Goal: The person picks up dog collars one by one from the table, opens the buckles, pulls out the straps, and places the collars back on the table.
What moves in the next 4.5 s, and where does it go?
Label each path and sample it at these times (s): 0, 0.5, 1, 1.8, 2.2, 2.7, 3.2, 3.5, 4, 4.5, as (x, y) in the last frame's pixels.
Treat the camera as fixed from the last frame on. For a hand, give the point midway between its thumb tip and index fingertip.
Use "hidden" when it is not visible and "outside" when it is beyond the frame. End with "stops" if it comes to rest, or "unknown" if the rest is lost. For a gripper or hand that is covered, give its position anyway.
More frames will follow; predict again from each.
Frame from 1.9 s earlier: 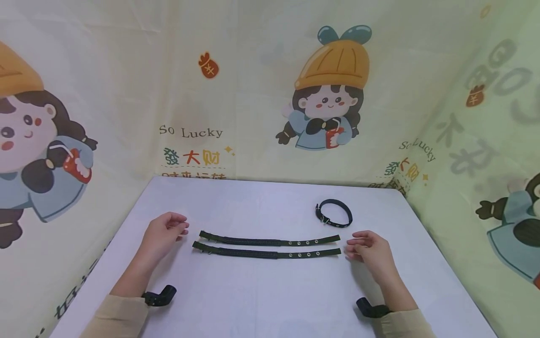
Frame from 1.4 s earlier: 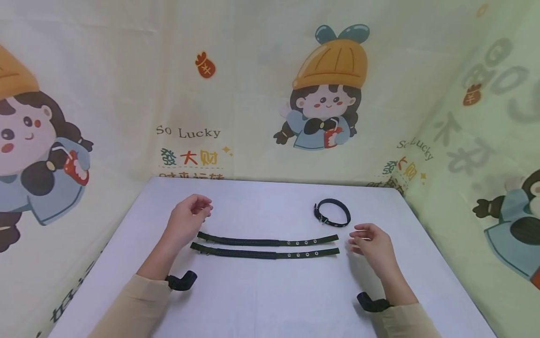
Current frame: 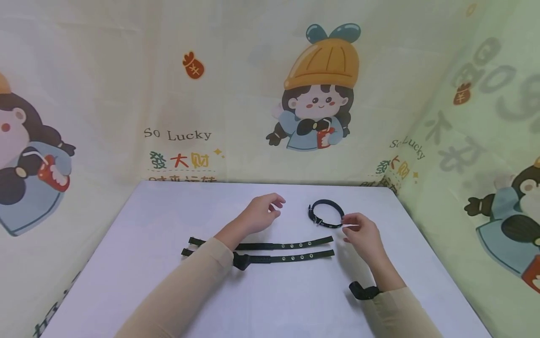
dark green dog collar: (326, 212) (326, 212) (326, 212) (324, 212) (324, 212) (320, 213) (315, 214) (313, 216) (310, 219) (307, 220)
left hand: (283, 209) (298, 213) (307, 213) (316, 218) (316, 221) (312, 220) (309, 219) (309, 219) (307, 220) (305, 219)
right hand: (344, 225) (340, 222) (335, 222) (328, 225) (328, 226) (327, 221) (324, 220) stops

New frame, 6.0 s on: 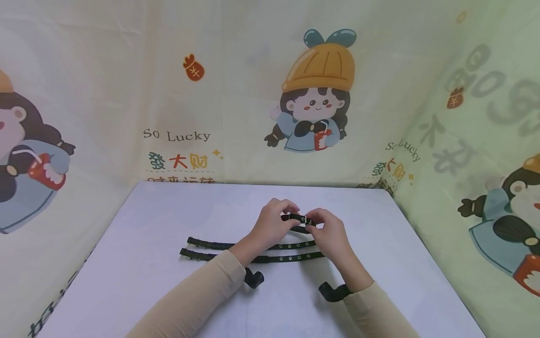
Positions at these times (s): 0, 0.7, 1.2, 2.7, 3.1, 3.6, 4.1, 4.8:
dark green dog collar: (298, 223) (295, 225) (293, 226) (288, 226) stops
right hand: (306, 224) (307, 224) (305, 225) (295, 221) (297, 220) stops

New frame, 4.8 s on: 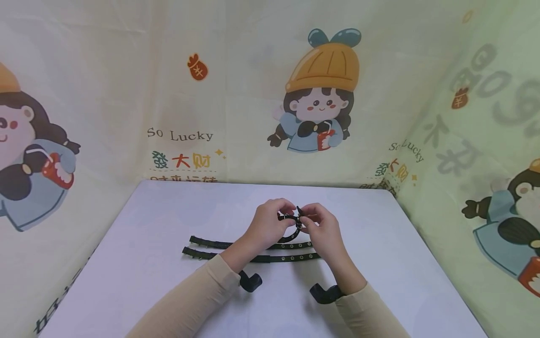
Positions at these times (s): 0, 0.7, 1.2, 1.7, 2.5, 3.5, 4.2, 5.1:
left hand: (296, 217) (293, 220) (293, 221) (292, 221) (291, 224) (290, 229) (290, 225) (283, 215)

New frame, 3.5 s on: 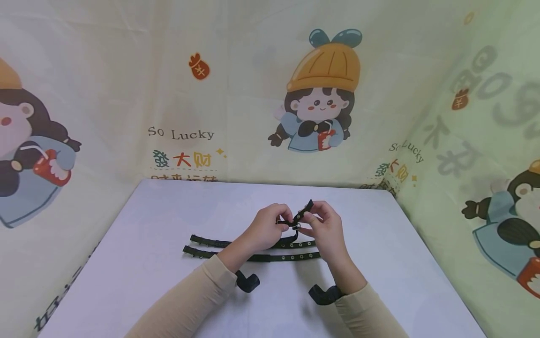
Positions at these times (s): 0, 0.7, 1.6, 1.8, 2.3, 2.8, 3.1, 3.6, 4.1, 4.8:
dark green dog collar: (292, 230) (289, 229) (285, 227) (285, 230) (283, 234) (281, 238) (280, 244) (277, 247) (276, 248) (273, 252)
left hand: (290, 227) (290, 223) (283, 213) (281, 212) (276, 208) (272, 208) (275, 211) (278, 213) (276, 217) (266, 218)
right hand: (305, 212) (297, 213) (295, 216) (297, 216) (298, 217) (299, 219) (297, 221) (287, 221) stops

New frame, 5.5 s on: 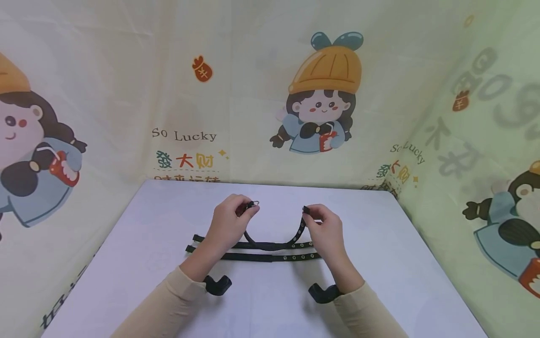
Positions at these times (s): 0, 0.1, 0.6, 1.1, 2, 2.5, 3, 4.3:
dark green dog collar: (271, 247) (269, 247) (266, 249) (266, 247) (266, 240) (265, 252) (262, 270) (259, 273)
left hand: (256, 210) (253, 208) (230, 203) (220, 209) (204, 219) (198, 233) (195, 253) (187, 266)
right hand: (303, 214) (306, 215) (315, 217) (322, 219) (334, 227) (332, 239) (330, 254) (329, 267)

